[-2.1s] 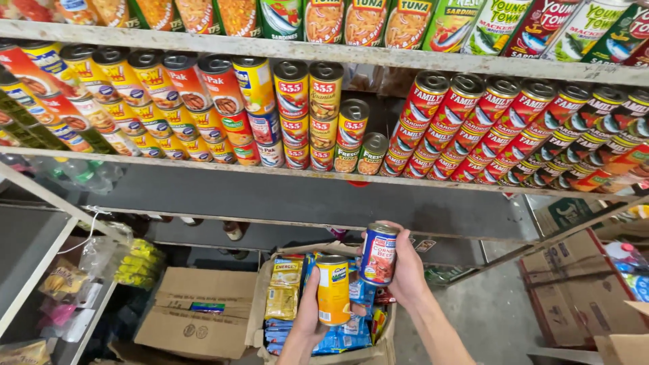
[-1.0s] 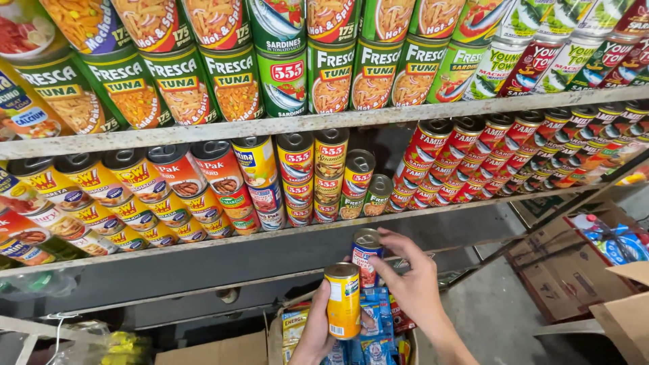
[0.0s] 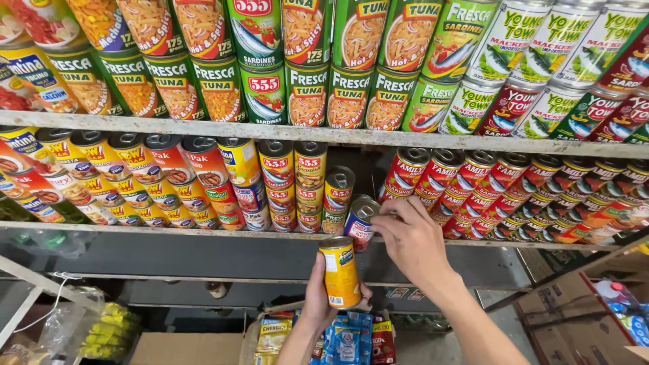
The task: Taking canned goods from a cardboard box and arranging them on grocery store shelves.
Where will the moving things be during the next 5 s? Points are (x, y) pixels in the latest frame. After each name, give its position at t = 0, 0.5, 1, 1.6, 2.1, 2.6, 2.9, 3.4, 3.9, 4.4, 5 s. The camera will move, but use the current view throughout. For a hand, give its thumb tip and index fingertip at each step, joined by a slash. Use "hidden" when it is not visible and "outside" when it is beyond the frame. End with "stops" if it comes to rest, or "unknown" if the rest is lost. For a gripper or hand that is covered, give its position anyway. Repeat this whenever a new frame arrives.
blue corned beef can: (360, 223) (360, 214) (361, 205) (365, 198) stops
yellow Argentina can: (340, 272) (339, 268) (338, 268) (337, 272) (338, 273) (340, 252) stops
left hand: (317, 254)/(350, 244) (318, 252)/(354, 261) (320, 253)/(346, 257) (319, 256)/(344, 260) (319, 258)/(343, 256) (319, 237)/(353, 243) stops
right hand: (380, 228)/(375, 220) (381, 213)/(378, 208) (378, 205)/(374, 200) (384, 205)/(376, 193) (380, 198)/(375, 188) (376, 199)/(376, 192) (375, 199)/(375, 192) (380, 202)/(376, 191) (382, 201)/(377, 190) (383, 201)/(377, 192) (378, 199)/(376, 191)

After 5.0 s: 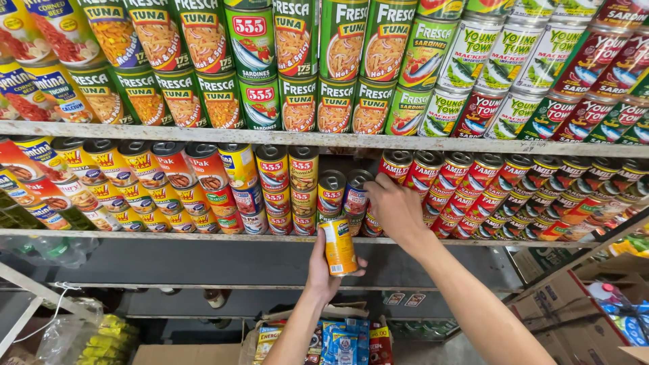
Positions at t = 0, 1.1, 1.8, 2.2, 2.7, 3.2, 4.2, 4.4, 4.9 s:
yellow Argentina can: (339, 246) (368, 232) (347, 175) (338, 160) stops
left hand: (317, 230)/(351, 238) (349, 231)/(353, 213) (354, 197)/(334, 156) (343, 183)/(315, 141) (340, 179)/(317, 142) (334, 179)/(314, 144) (322, 185)/(321, 155) (322, 197)/(322, 156) (322, 199)/(320, 159)
right hand: (370, 195)/(368, 188) (366, 241)/(369, 212) (365, 196)/(366, 174) (358, 182)/(354, 158) (362, 182)/(354, 156) (349, 176)/(349, 153) (336, 167)/(344, 138) (334, 165)/(345, 137) (333, 170)/(339, 145)

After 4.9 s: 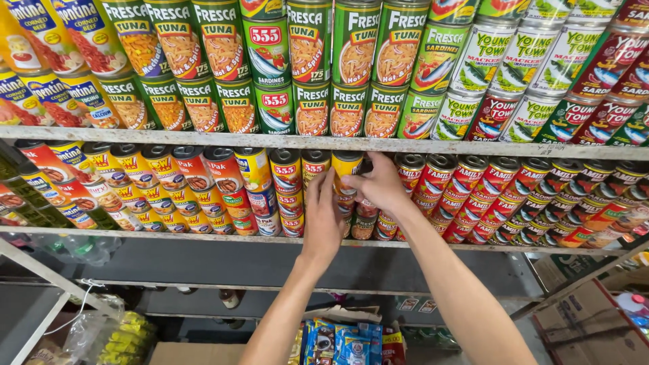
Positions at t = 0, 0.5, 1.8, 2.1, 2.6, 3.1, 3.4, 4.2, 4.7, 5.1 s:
left hand: (332, 210)/(331, 170) (332, 213)/(332, 173) (333, 218)/(328, 178) (334, 217)/(327, 181) (336, 253)/(322, 223) (339, 297)/(330, 274) (328, 335)/(318, 315) outside outside outside
right hand: (343, 180)/(349, 155) (344, 178)/(355, 153) (342, 183)/(357, 159) (341, 186)/(357, 160) (353, 234)/(366, 205) (358, 314)/(367, 286) (348, 349)/(355, 320) outside outside outside

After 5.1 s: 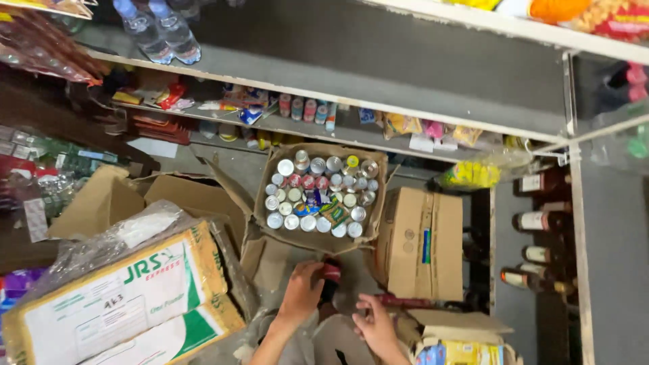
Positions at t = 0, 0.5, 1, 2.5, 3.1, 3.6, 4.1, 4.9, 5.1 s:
red Uni-Pak squid can: hidden hidden hidden (395, 227) (456, 329) outside outside outside outside
red Uni-Pak squid can: hidden hidden hidden (371, 202) (445, 293) outside outside outside outside
left hand: (321, 279)/(321, 262) (328, 227)/(328, 215) (335, 182)/(338, 170) (369, 177)/(380, 187) (469, 277)/(471, 283) outside outside outside outside
right hand: (357, 312)/(362, 293) (359, 216)/(358, 214) (342, 183)/(346, 168) (423, 209)/(391, 204) (499, 335)/(464, 301) outside outside outside outside

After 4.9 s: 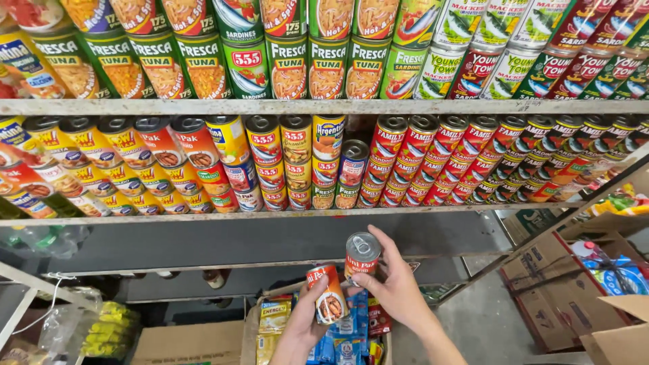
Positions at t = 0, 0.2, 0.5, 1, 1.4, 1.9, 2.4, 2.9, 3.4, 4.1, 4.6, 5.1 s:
red Uni-Pak squid can: (361, 259) (362, 229) (375, 187) (421, 138) (426, 118) (423, 125) (418, 125) (413, 127) (411, 127) (410, 126) stops
red Uni-Pak squid can: (328, 293) (324, 272) (333, 244) (361, 211) (365, 195) (366, 200) (368, 200) (369, 203) (367, 206) (363, 210) stops
left hand: (324, 275)/(333, 268) (320, 252)/(332, 243) (331, 225)/(337, 213) (354, 191)/(358, 177) (367, 178)/(363, 162) (372, 183)/(363, 167) (373, 183)/(365, 169) (372, 188)/(366, 174) (370, 191)/(364, 177) (366, 193)/(362, 180) stops
right hand: (355, 275)/(369, 229) (361, 249)/(379, 215) (390, 195)/(390, 184) (419, 156)/(412, 145) (421, 141)/(410, 131) (418, 146)/(407, 137) (419, 140)/(404, 126) (414, 138)/(399, 124) (408, 139)/(396, 122) (393, 138)/(400, 120) stops

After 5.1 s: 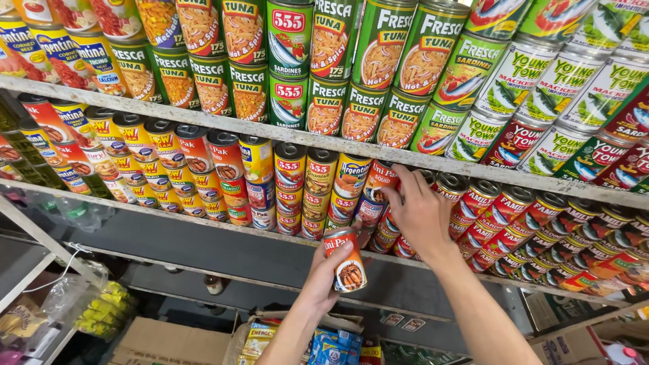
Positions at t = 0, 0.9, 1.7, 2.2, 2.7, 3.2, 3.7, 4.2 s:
red Uni-Pak squid can: (381, 180) (391, 194) stops
red Uni-Pak squid can: (345, 260) (351, 225) (441, 29) outside outside stops
left hand: (349, 242)/(352, 226) (369, 219)/(361, 183) (493, 52)/outside outside outside outside (433, 1)/outside (437, 2)/outside
right hand: (384, 188)/(396, 169) (388, 233)/(395, 203) (442, 88)/(478, 22) outside outside outside outside outside

